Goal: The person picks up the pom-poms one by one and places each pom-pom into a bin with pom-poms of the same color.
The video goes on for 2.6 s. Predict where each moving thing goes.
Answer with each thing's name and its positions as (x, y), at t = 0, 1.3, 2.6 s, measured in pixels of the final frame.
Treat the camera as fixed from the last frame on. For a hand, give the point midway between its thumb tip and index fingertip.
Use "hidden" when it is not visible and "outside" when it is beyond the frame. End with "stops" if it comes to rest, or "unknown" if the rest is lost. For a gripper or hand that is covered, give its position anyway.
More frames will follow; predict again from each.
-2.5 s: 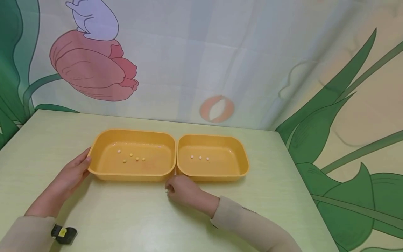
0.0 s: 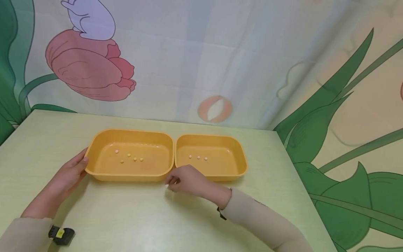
small white pom-pom: (167, 185) (199, 145) (213, 159)
right hand: (170, 182) (200, 145) (215, 157)

